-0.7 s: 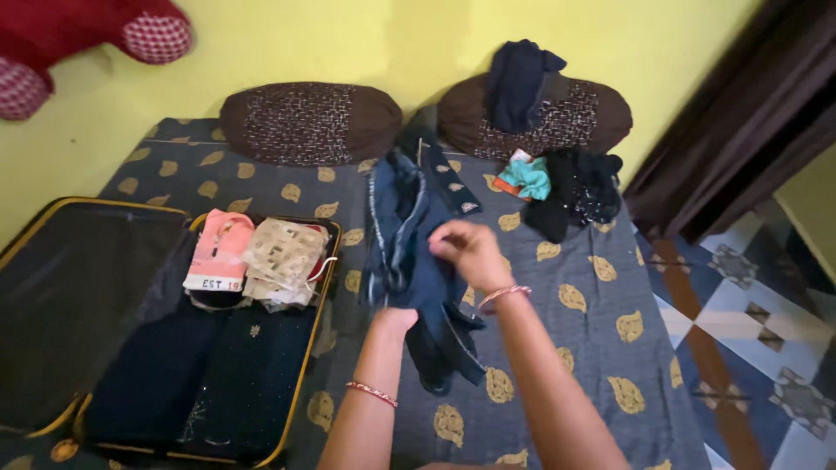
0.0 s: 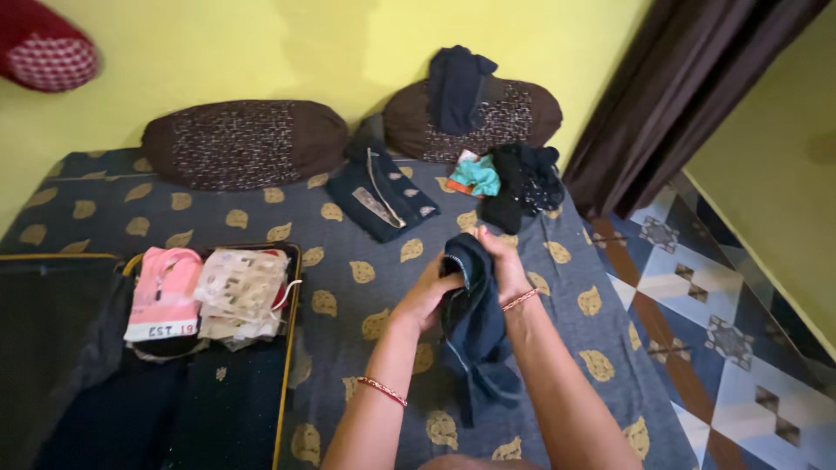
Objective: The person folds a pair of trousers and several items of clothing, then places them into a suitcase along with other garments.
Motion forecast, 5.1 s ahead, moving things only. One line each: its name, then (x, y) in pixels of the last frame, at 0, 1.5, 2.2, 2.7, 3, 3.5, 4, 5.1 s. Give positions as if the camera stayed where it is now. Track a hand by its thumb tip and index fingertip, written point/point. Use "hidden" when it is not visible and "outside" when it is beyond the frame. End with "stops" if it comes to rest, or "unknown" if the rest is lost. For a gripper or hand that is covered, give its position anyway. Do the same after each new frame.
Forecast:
dark teal trousers: (477, 320) (418, 299) (490, 258) (460, 311) (428, 314) (429, 325) (429, 315) (429, 338)
left hand: (463, 270)/(470, 239) (325, 186)/(341, 179) (442, 237)/(468, 235) (403, 353)/(411, 329) (389, 253)/(381, 234) (423, 236)/(427, 244) (407, 241)/(411, 236) (426, 250)/(426, 254)
right hand: (489, 223)/(470, 231) (437, 290)/(426, 286) (422, 319)/(414, 318) (436, 245)/(426, 243) (427, 245)/(418, 244) (427, 268)/(437, 260) (455, 258)/(461, 269) (456, 279)/(454, 267)

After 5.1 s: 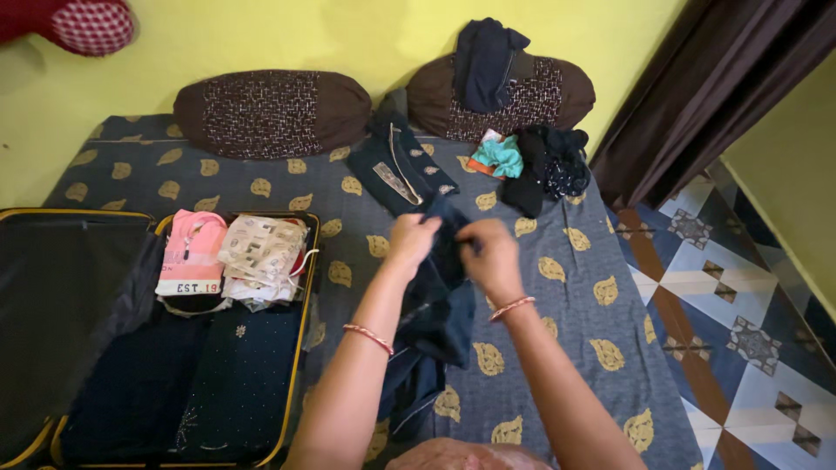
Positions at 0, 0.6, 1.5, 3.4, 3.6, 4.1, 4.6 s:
dark teal trousers: (435, 307) (431, 252) (467, 240) (432, 244) (432, 254) (443, 295) (457, 290)
left hand: (439, 219)/(439, 223) (494, 241)/(516, 222) (496, 240)/(509, 225) (257, 218)/(275, 204) (221, 227)/(236, 217) (469, 229)/(431, 235) (446, 263)/(430, 220)
right hand: (467, 251)/(466, 238) (457, 209)/(459, 195) (465, 214)/(475, 212) (585, 203)/(566, 192) (652, 237)/(637, 223) (453, 225)/(454, 205) (458, 231)/(447, 217)

